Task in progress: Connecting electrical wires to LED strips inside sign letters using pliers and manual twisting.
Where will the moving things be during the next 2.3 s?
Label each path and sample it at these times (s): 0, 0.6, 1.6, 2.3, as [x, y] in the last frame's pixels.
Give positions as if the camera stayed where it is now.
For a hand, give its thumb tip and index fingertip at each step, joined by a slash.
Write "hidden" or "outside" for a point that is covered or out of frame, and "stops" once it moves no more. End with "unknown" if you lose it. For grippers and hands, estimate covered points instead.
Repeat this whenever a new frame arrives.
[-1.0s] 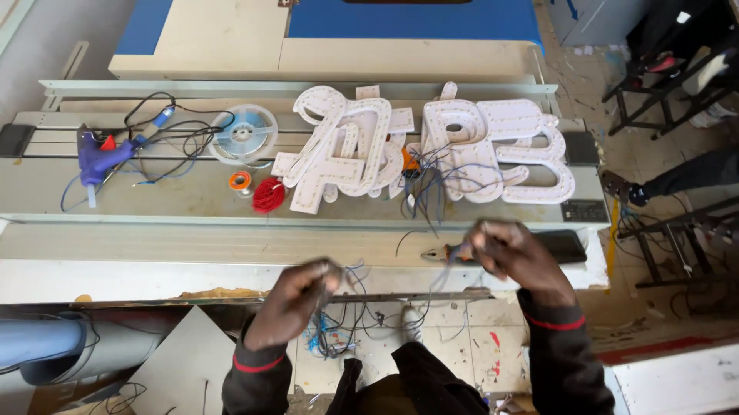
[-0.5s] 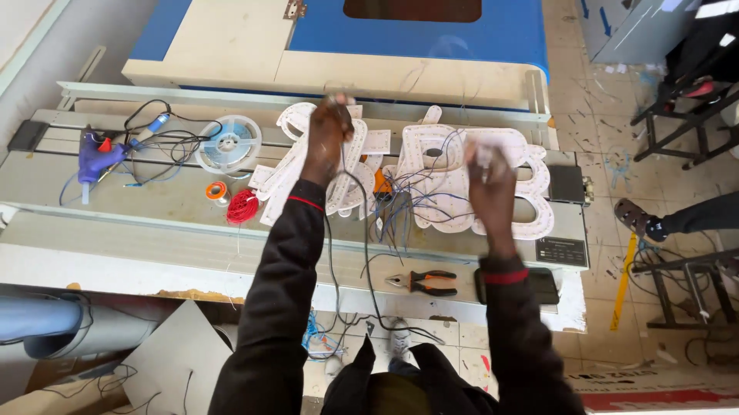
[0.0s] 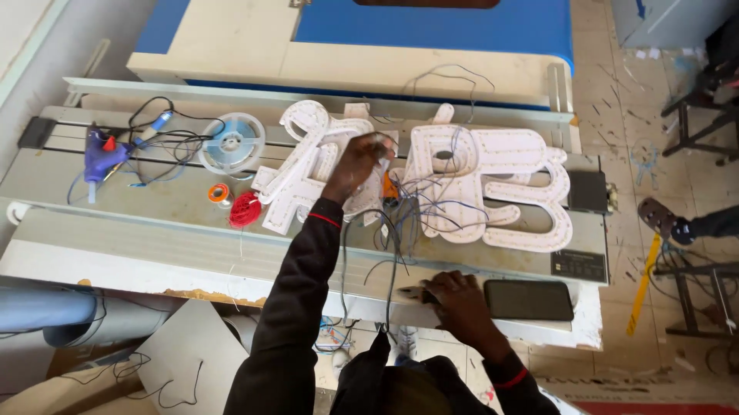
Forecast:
black cable: [394, 254] [366, 281] [366, 281] hidden
orange and black pliers: [423, 293] [386, 201] [467, 225] [467, 225]
purple glue gun: [100, 156] [100, 156] [100, 156] [97, 140]
left hand: [388, 142]/[394, 143] [357, 147]/[359, 139] [193, 278]/[184, 248] [91, 221]/[103, 218]
right hand: [434, 306]/[423, 283] [369, 231]/[367, 223] [207, 246]/[203, 233] [128, 158]/[124, 134]

